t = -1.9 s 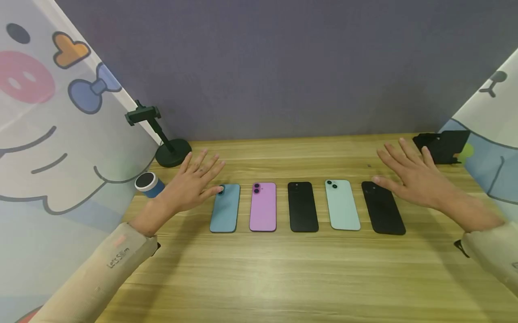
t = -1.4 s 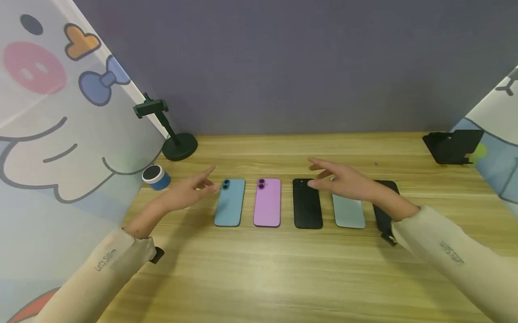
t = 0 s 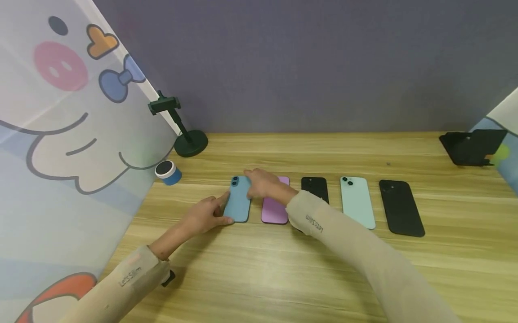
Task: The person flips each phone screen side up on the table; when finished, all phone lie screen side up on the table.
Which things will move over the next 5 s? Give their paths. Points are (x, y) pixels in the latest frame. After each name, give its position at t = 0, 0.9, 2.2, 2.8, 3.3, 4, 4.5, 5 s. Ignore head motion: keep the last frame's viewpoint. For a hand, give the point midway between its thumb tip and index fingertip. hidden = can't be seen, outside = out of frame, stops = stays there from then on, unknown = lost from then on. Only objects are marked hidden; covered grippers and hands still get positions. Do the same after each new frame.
left hand: (228, 208) (229, 208) (229, 209) (229, 208) (232, 209) (247, 216) (247, 214) (243, 210)

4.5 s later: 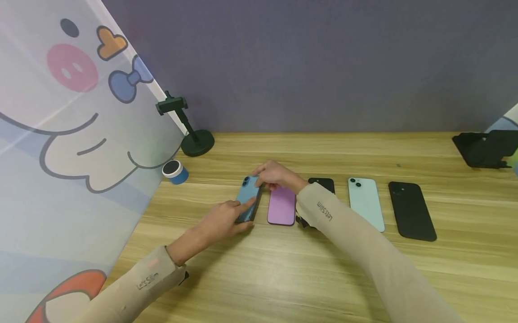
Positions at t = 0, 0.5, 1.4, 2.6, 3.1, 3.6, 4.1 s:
blue smartphone: (248, 198) (247, 195) (240, 189) (240, 182) (241, 187) (241, 191) (241, 195)
left hand: (253, 214) (249, 211) (233, 196) (227, 187) (229, 193) (230, 199) (231, 202)
right hand: (251, 182) (251, 179) (247, 170) (252, 171) (252, 175) (250, 178) (250, 183)

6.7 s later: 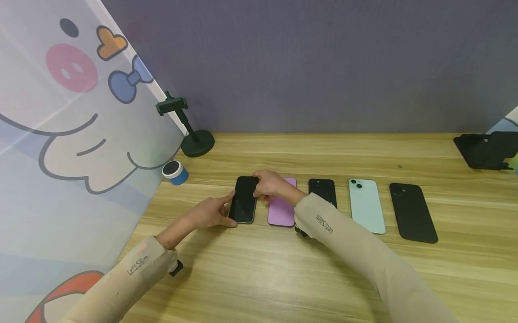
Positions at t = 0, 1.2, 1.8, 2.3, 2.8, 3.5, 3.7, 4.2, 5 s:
left hand: (234, 209) (234, 209) (246, 197) (273, 212) stops
right hand: (251, 187) (252, 187) (270, 173) (292, 179) (290, 182) stops

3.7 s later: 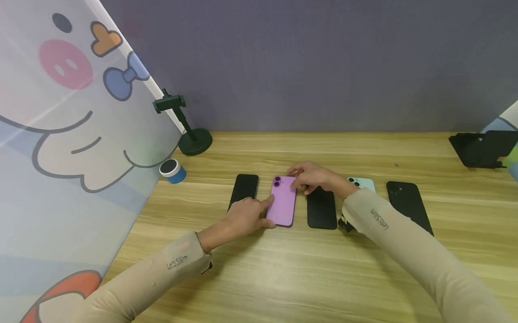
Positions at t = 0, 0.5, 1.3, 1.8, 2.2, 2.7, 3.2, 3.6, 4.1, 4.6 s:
left hand: (275, 214) (274, 214) (273, 214) (276, 213) (289, 214) (296, 218) (294, 217) (290, 213) (284, 209) (279, 204)
right hand: (289, 182) (287, 182) (285, 181) (286, 182) (285, 182) (285, 182) (285, 182) (284, 180) (285, 175) (284, 171)

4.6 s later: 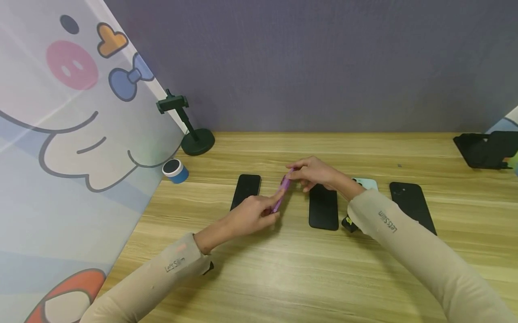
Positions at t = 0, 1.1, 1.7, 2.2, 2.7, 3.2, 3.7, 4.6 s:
pink smartphone: (282, 191) (276, 189) (275, 177) (279, 176) (280, 181) (280, 188) (279, 193) (279, 198)
left hand: (281, 204) (266, 191) (263, 181) (268, 184) (270, 190) (269, 196) (270, 200) (271, 206)
right hand: (286, 171) (290, 173) (291, 165) (293, 160) (292, 165) (291, 173) (291, 180) (290, 187)

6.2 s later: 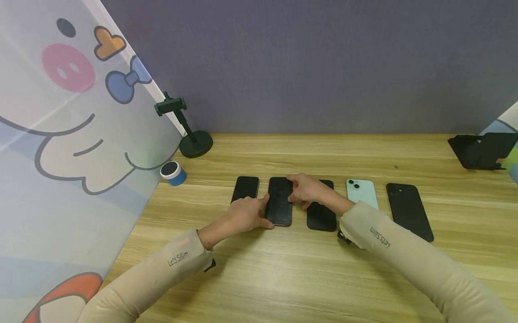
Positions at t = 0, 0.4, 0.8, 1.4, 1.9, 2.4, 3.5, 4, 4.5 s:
black smartphone: (321, 211) (321, 211) (321, 211) (321, 211) (321, 211) (321, 211) (315, 200) stops
left hand: (271, 214) (271, 213) (282, 204) (312, 210) (317, 219) (317, 216) (315, 215) (315, 215) (324, 215)
right hand: (286, 188) (286, 188) (302, 180) (331, 182) (329, 184) (331, 182) (322, 184) (326, 183) (328, 183)

